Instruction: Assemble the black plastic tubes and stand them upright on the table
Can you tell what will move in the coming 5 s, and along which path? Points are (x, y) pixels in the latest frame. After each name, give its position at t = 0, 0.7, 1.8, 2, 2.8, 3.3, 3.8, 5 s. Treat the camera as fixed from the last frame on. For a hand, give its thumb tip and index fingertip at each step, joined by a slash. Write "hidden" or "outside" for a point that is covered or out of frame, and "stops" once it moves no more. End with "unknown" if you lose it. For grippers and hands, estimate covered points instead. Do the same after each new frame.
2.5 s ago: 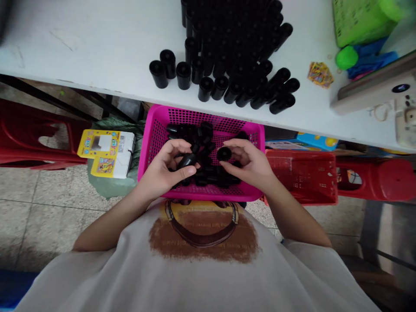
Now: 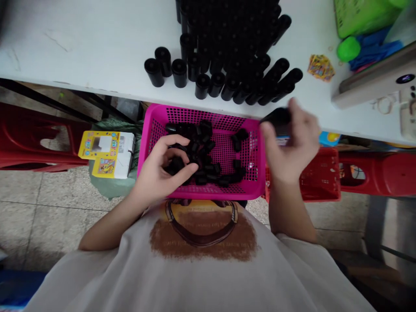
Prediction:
black plastic tube: (276, 119) (294, 100) stops
black plastic tube: hidden (184, 161) (197, 173) (201, 174) (271, 116) (311, 82) stops
black plastic tube: hidden hidden hidden hidden hidden (155, 154) (163, 151) (159, 143)
left hand: (198, 170)/(187, 146) (184, 151)/(178, 147) (210, 184)/(203, 161) (208, 182)/(210, 167) (158, 155)/(166, 133) (171, 162)/(145, 140) (173, 160)/(158, 149) (170, 154)/(156, 132)
right hand: (262, 130)/(272, 105) (237, 180)/(232, 176) (220, 177)/(214, 160) (218, 179)/(211, 162) unknown

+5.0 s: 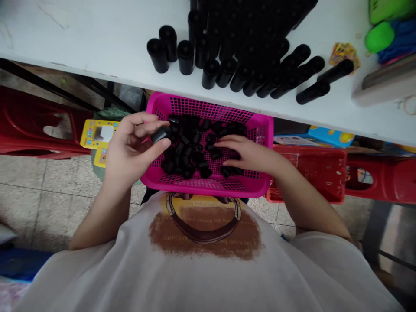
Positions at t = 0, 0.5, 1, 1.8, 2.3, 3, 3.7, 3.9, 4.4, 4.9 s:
black plastic tube: (161, 134) (165, 140) (189, 151) (199, 160) (189, 137) (149, 56) stops
left hand: (172, 146)/(158, 121) (173, 149)/(170, 133) (194, 158)/(194, 141) (201, 167)/(199, 151) (195, 148)/(185, 118) (167, 91)/(152, 67) (176, 160)/(186, 146) (174, 169)/(185, 157) (169, 142)/(180, 137) (189, 153)/(188, 143)
right hand: (222, 163)/(210, 147) (217, 171)/(201, 153) (217, 154)/(225, 144) (185, 188)/(205, 134) (194, 187)/(191, 144) (235, 149)/(229, 138) (226, 167)/(213, 157) (216, 170)/(202, 164) (234, 159)/(217, 161) (233, 159)/(221, 156)

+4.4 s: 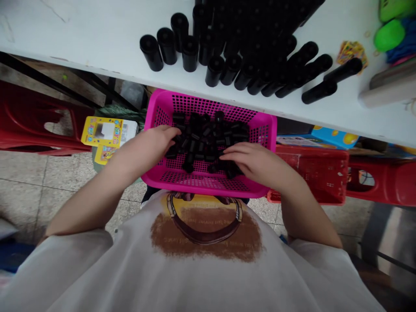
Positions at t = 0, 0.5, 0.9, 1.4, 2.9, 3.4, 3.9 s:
black plastic tube: hidden hidden hidden (198, 167) (120, 52) (125, 39) (125, 39)
left hand: (171, 140)/(182, 135) (191, 152)/(189, 142) (187, 150)/(196, 131) (200, 176)/(201, 151) (145, 75)/(104, 43) (172, 100)/(164, 95) (177, 122)/(184, 112)
right hand: (236, 159)/(219, 160) (235, 159)/(223, 156) (212, 171)/(205, 162) (217, 167)/(209, 160) (221, 151)/(212, 149) (184, 132)/(176, 130) (199, 147)/(190, 142)

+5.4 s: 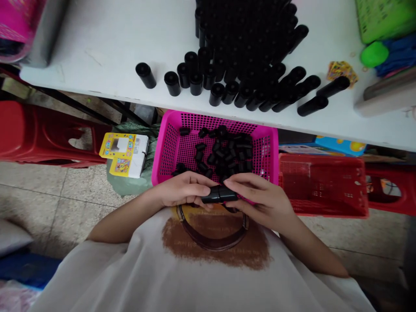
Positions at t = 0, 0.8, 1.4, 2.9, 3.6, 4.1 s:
black plastic tube: (219, 194) (329, 105) (319, 93) stops
left hand: (213, 192)/(221, 191) (173, 141)/(180, 134) (176, 158)/(191, 155) (200, 179)/(213, 165) (203, 183)/(215, 167) (217, 157)/(220, 145)
right hand: (229, 201)/(220, 181) (317, 120)/(331, 99) (310, 122)/(341, 87) (236, 176)/(226, 169) (232, 187)/(220, 172) (238, 169)/(232, 154)

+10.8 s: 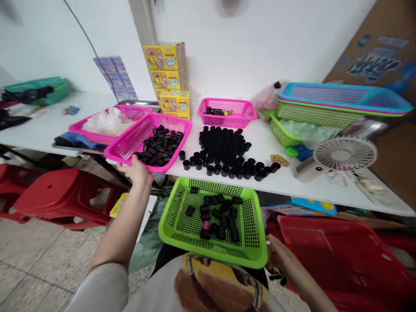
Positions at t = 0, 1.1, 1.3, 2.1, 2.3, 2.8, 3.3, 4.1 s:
pink plastic basket: (150, 141) (162, 144) stops
green plastic basket: (213, 220) (217, 212) stops
handful of black plastic parts: hidden hidden hidden hidden hidden (165, 151) (166, 137) (216, 204)
black plastic cap: hidden hidden hidden hidden hidden hidden (223, 196) (230, 205)
left hand: (138, 153)/(130, 150) (218, 179)/(203, 149) (190, 188)/(189, 179) (167, 146)/(166, 140) (168, 160)/(172, 150) (171, 156)/(172, 151) (179, 135)/(171, 131) (227, 211)/(229, 196)
right hand: (267, 234)/(262, 242) (242, 178)/(257, 152) (261, 203)/(265, 199) (223, 218)/(215, 212) (212, 226)/(201, 217) (211, 216)/(204, 214) (223, 203)/(223, 192) (226, 214)/(221, 196)

